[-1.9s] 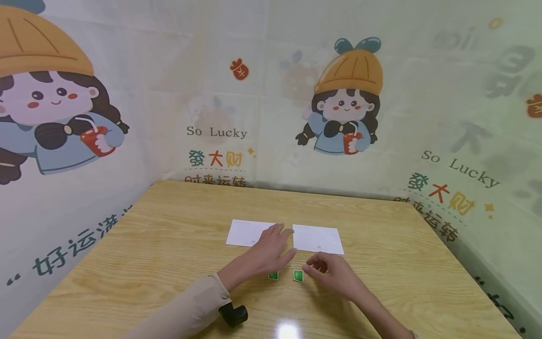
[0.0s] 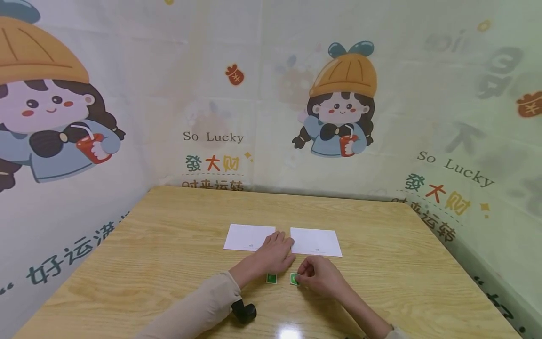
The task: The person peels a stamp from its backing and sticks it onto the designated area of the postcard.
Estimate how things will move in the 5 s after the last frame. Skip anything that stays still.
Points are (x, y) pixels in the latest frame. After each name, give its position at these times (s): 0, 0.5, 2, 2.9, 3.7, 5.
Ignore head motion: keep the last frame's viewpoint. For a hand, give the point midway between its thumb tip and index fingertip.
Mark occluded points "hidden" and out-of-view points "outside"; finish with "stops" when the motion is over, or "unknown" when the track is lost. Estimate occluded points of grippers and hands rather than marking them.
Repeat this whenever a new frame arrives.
green stamp with white border: (295, 279) (294, 280) (298, 268) (295, 267) (293, 263) (294, 268)
left hand: (293, 253) (294, 254) (285, 261) (292, 271) (292, 273) (294, 278)

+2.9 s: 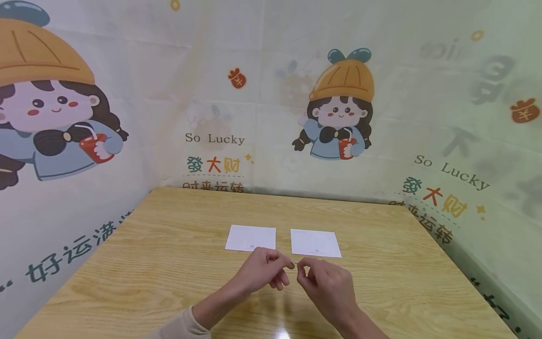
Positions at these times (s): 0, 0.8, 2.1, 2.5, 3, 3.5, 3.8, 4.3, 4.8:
green stamp with white border: (296, 264) (293, 261) (294, 266) (293, 268) (288, 269) (286, 268) (288, 269) (291, 274) (292, 275)
small translucent stamp backing: hidden hidden hidden hidden (298, 267) (294, 321) stops
left hand: (293, 269) (292, 271) (294, 276) (294, 277) (286, 277) (282, 276) (284, 278) (288, 284) (289, 282)
right hand: (303, 271) (297, 275) (299, 278) (301, 276) (309, 278) (308, 281) (303, 283) stops

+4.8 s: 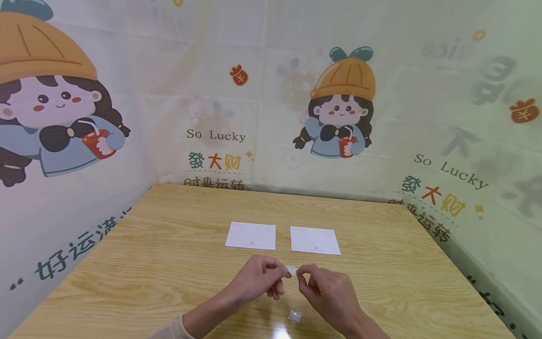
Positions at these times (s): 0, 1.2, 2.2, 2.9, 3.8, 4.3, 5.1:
green stamp with white border: (292, 270) (318, 254) (328, 244) (332, 239) (331, 235) stops
left hand: (289, 278) (288, 253) (294, 241) (292, 238) (293, 237) (295, 238) (296, 244)
right hand: (300, 279) (323, 262) (334, 250) (338, 245) (338, 242) stops

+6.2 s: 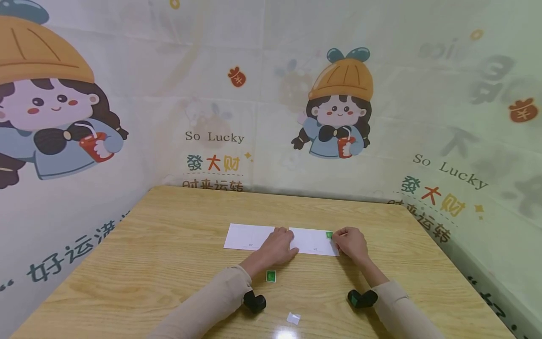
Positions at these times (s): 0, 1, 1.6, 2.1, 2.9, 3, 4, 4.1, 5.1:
right hand: (337, 240) (325, 242) (321, 245) (321, 244) (323, 245) (323, 245) (329, 240) (330, 238) (321, 249)

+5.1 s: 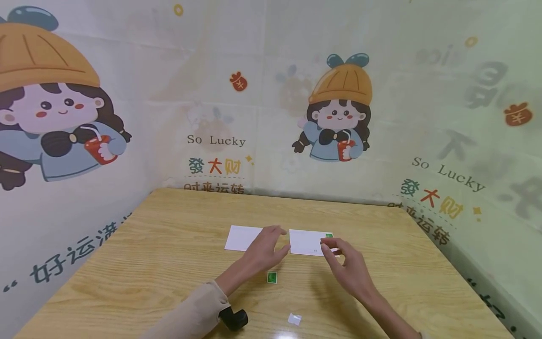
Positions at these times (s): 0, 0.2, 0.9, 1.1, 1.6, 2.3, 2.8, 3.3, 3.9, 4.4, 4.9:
left hand: (287, 243) (284, 244) (268, 245) (262, 244) (249, 242) (235, 241) (229, 242) stops
right hand: (322, 249) (318, 252) (302, 261) (300, 261) (290, 262) (281, 271) (279, 277) stops

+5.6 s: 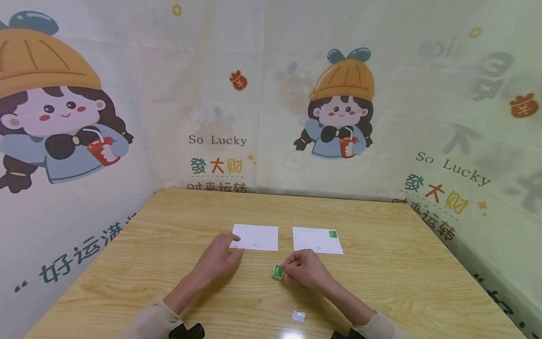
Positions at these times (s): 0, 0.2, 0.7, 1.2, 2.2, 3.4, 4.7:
green stamp with white border: (278, 271) (279, 271) (280, 266) (278, 263) (279, 260) (279, 263) (277, 267)
left hand: (239, 249) (246, 254) (261, 262) (270, 264) (279, 270) (278, 274) (273, 276)
right hand: (282, 272) (283, 273) (285, 271) (284, 271) (283, 274) (283, 276) (293, 270)

